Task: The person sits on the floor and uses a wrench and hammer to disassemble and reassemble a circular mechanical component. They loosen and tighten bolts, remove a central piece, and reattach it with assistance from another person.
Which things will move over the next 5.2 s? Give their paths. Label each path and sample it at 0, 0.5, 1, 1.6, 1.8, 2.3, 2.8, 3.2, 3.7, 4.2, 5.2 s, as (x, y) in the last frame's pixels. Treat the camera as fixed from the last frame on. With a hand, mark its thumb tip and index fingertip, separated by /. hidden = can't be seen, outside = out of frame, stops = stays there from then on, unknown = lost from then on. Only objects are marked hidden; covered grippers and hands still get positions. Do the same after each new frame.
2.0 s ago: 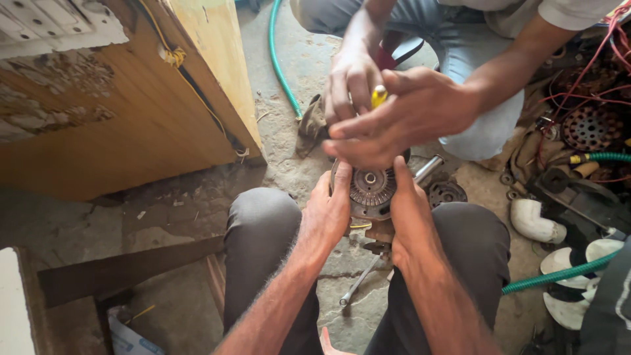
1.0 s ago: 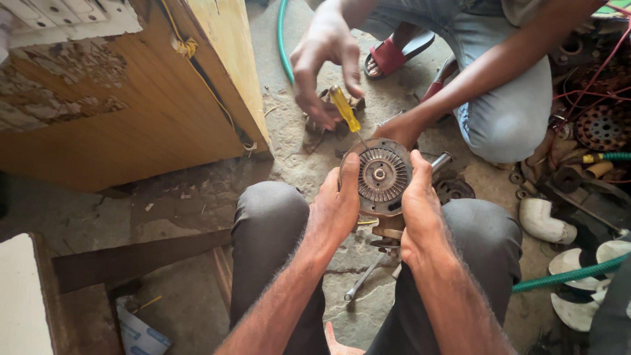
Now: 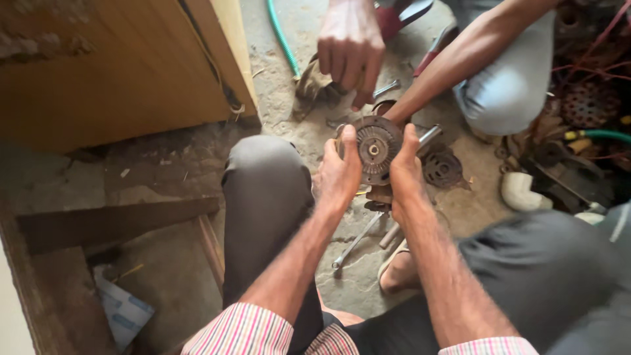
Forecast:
round metal pump rotor assembly: (375, 153) (359, 181) (361, 203) (353, 208) (349, 203) (348, 180) stops
yellow-handled screwdriver: (382, 55) (382, 55) (382, 55) (382, 55) (382, 55) (341, 199) (345, 200) (342, 197) (341, 193) (342, 192) (345, 185)
left hand: (348, 129)/(335, 140) (331, 158)/(345, 168) (342, 180)/(339, 181) (333, 211)/(333, 203) (324, 200)/(330, 192) (337, 185)/(341, 184) (323, 192)/(322, 175) (326, 200)/(336, 181) (322, 200)/(333, 182) stops
right hand: (413, 128)/(378, 142) (394, 157)/(367, 163) (396, 180)/(370, 182) (374, 191)/(364, 192) (363, 195)/(365, 195) (357, 197)/(355, 195) (342, 213)/(338, 211) (336, 207)/(335, 210) (332, 200)/(334, 211) (332, 200)/(334, 210) (332, 193)/(334, 206)

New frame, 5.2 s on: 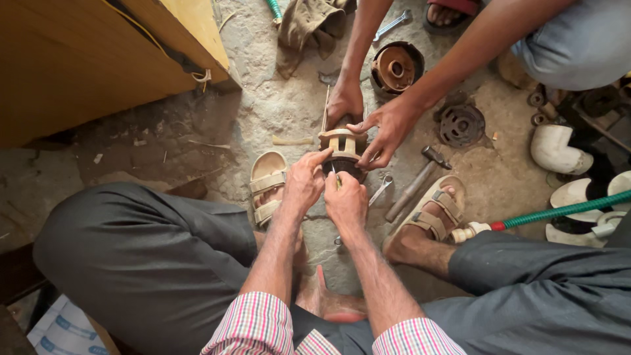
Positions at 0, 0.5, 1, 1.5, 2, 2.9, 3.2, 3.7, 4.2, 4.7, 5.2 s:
round metal pump rotor assembly: (343, 147) (344, 145) (343, 142) (342, 139) (340, 140) (335, 149) (338, 152) (341, 157) stops
yellow-handled screwdriver: (337, 179) (337, 175) (337, 171) (334, 167) hidden hidden (339, 183) (333, 192) (333, 194) stops
left hand: (318, 170)/(329, 149) (317, 166)/(330, 147) (321, 155)/(332, 139) (329, 146)/(340, 133) (328, 151)/(340, 137) (326, 153)/(335, 139) (321, 156)/(327, 155) (324, 171)/(331, 157) stops
right hand: (329, 167)/(332, 180) (328, 161)/(331, 175) (327, 152)/(330, 165) (317, 138)/(327, 146) (301, 154)/(313, 153) (328, 128)/(339, 136) (333, 173)/(336, 181) (327, 184)/(329, 195) stops

